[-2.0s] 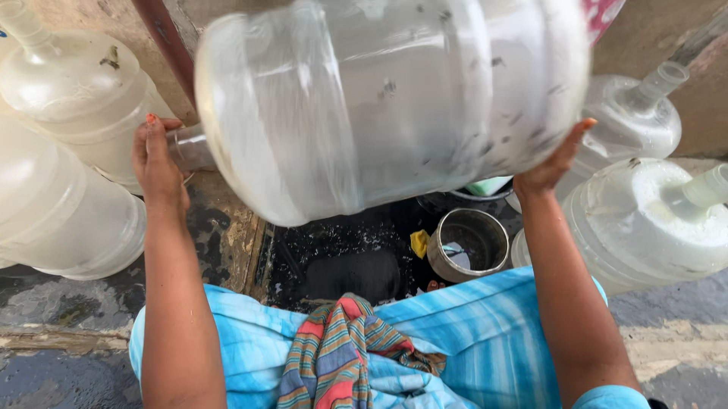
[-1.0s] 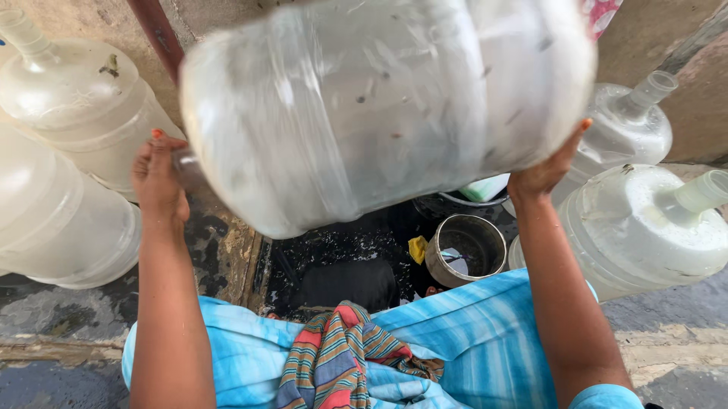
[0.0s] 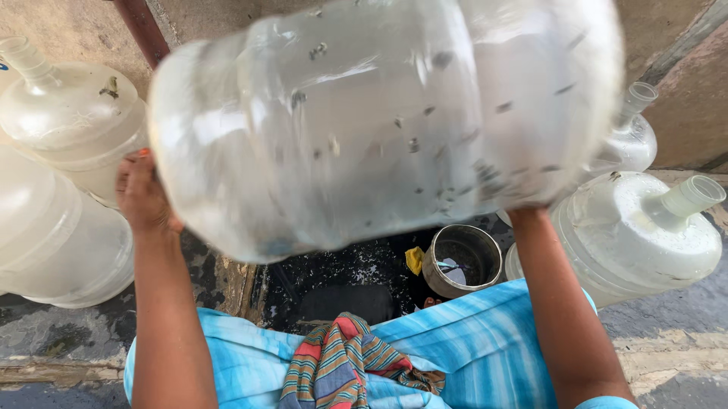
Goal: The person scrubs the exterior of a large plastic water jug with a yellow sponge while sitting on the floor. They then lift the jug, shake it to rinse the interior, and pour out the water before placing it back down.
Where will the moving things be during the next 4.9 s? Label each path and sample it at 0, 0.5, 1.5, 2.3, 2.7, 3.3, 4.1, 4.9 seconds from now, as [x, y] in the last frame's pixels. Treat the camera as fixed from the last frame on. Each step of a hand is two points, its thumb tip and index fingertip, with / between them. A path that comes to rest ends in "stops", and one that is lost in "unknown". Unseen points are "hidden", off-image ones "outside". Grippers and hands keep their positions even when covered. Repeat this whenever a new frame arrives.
large clear plastic water jug: [384, 123] [366, 203] [365, 200] [366, 208] [373, 104] [362, 184] [362, 115] [368, 102]
left hand: [146, 154]/[148, 160] [219, 179]/[216, 200] [217, 181]/[212, 195] [211, 179]/[219, 215] [174, 156]/[170, 143] [194, 172]/[198, 187] [117, 161]/[115, 159] [142, 157]/[133, 146]
right hand: [554, 147]/[535, 118] [463, 165]/[476, 180] [464, 157]/[471, 166] [471, 160]/[474, 163] [529, 144]/[533, 116] [496, 150]/[477, 145] [535, 151]/[518, 127] [592, 132]/[545, 111]

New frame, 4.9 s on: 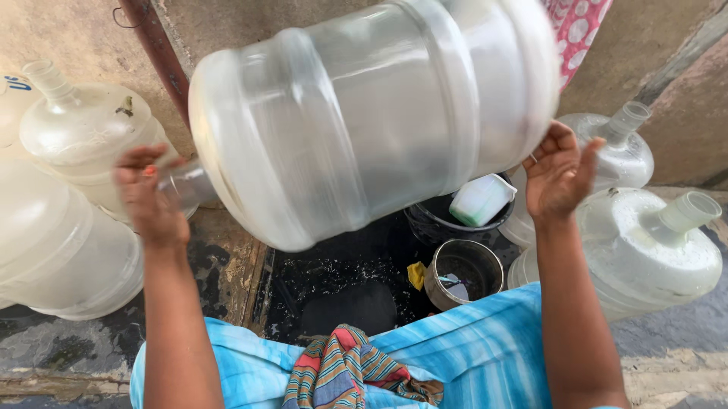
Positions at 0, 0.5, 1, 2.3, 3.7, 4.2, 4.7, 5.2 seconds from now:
large clear plastic water jug: [370, 116] [370, 202] [396, 111] [393, 134] [352, 218] [383, 120] [360, 208] [376, 122]
left hand: [156, 169]/[148, 158] [209, 181]/[220, 206] [180, 168]/[181, 163] [164, 174]/[165, 183] [194, 188]/[198, 206] [167, 167]/[156, 160] [198, 182]/[212, 199] [165, 170]/[160, 167]
right hand: [586, 143]/[541, 124] [474, 163]/[481, 170] [578, 155]/[571, 120] [552, 156]/[527, 132] [462, 177]/[448, 189] [547, 164]/[520, 140] [479, 172]/[468, 182] [560, 159]/[531, 137]

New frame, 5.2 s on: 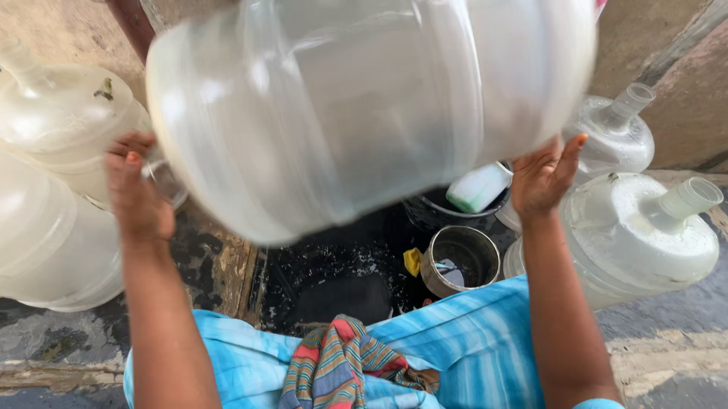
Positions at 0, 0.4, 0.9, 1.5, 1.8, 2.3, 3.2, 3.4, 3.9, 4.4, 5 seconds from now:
large clear plastic water jug: [370, 105] [356, 149] [351, 126] [360, 184] [364, 182] [376, 127] [387, 120] [367, 137] [360, 145] [389, 125] [361, 118]
left hand: [140, 158]/[134, 155] [168, 169]/[178, 178] [156, 177]/[143, 168] [197, 172]/[203, 182] [202, 167]/[202, 177] [140, 162]/[142, 171] [161, 161]/[152, 164] [161, 161]/[164, 169] [177, 166]/[170, 161] [167, 163]/[178, 165] [159, 161]/[148, 153]
right hand: [564, 144]/[533, 121] [537, 144]/[514, 123] [521, 145]/[513, 135] [484, 149]/[476, 164] [479, 153]/[480, 152] [544, 148]/[525, 125] [577, 156]/[560, 119] [556, 150]/[530, 126] [502, 152]/[509, 127] [571, 153]/[547, 119] [529, 148]/[521, 127]

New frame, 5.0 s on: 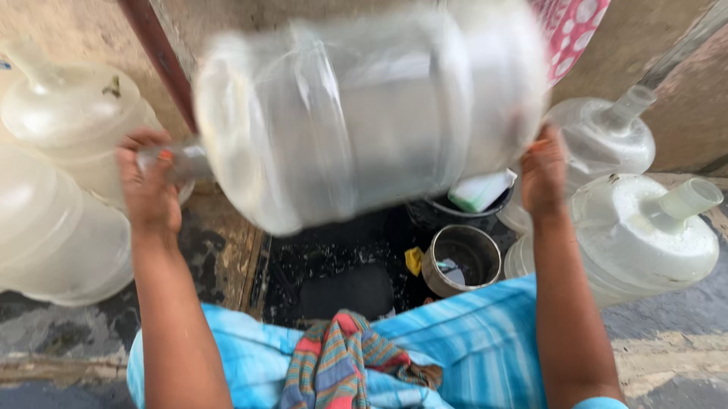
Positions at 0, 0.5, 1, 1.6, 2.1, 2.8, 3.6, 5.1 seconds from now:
large clear plastic water jug: [366, 116] [364, 127] [351, 190] [366, 130] [351, 139] [364, 188] [370, 128] [302, 180]
left hand: [169, 157]/[157, 149] [131, 157]/[161, 151] [183, 168]/[186, 185] [162, 163]/[167, 170] [162, 158]/[158, 162] [198, 164]/[209, 181] [145, 154]/[149, 162] [307, 120]/[302, 123]
right hand: [533, 146]/[525, 125] [541, 148]/[522, 121] [462, 156]/[462, 161] [554, 138]/[523, 107] [483, 144]/[496, 115] [484, 147]/[473, 159] [547, 150]/[525, 128] [419, 171]/[422, 164]

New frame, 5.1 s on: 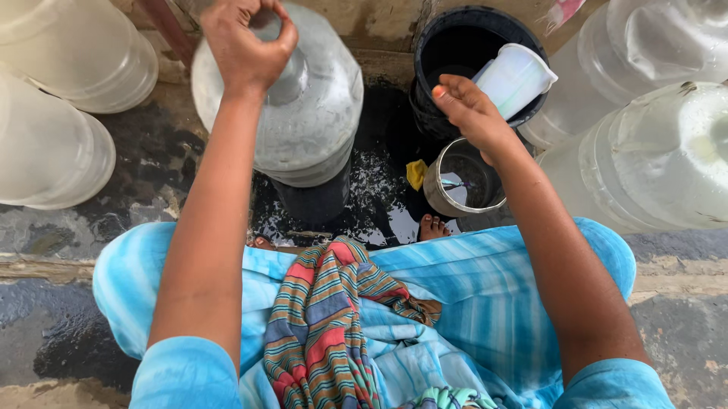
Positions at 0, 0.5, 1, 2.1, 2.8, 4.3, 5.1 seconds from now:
large clear plastic water jug: [282, 100] [300, 89] [301, 89] [272, 92] outside [349, 127] outside
left hand: [283, 8]/[277, 12] outside [191, 24]/[212, 6] [293, 107]/[286, 99] [117, 111]/[61, 82] [226, 60]/[208, 79] [170, 56]/outside
right hand: [439, 93]/[442, 82] [483, 87]/[479, 62] [522, 76]/[519, 64] [350, 75]/[369, 31] outside [541, 72]/[521, 124] [617, 32]/[577, 18]

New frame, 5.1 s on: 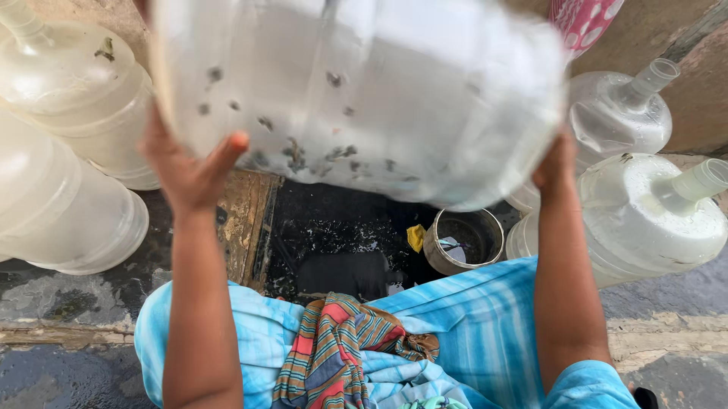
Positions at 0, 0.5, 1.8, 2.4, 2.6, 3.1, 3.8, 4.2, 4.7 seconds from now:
large clear plastic water jug: [355, 97] [348, 114] [362, 100] [328, 91] [355, 90] [355, 208] [378, 88] [355, 206] [351, 84]
left hand: [238, 145]/[193, 90] [213, 124]/[219, 120] [255, 149]/[216, 91] [155, 149]/[135, 100] [244, 186]/[162, 99] [271, 162]/[234, 183] [254, 192]/[195, 96] [260, 164]/[229, 187] [240, 205]/[150, 101]
right hand: [561, 116]/[531, 105] [534, 119]/[521, 122] [557, 123]/[533, 113] [554, 125]/[542, 120] [582, 117]/[561, 96] [498, 163]/[494, 188] [606, 124]/[574, 104] [511, 151]/[502, 185] [573, 117]/[541, 103]

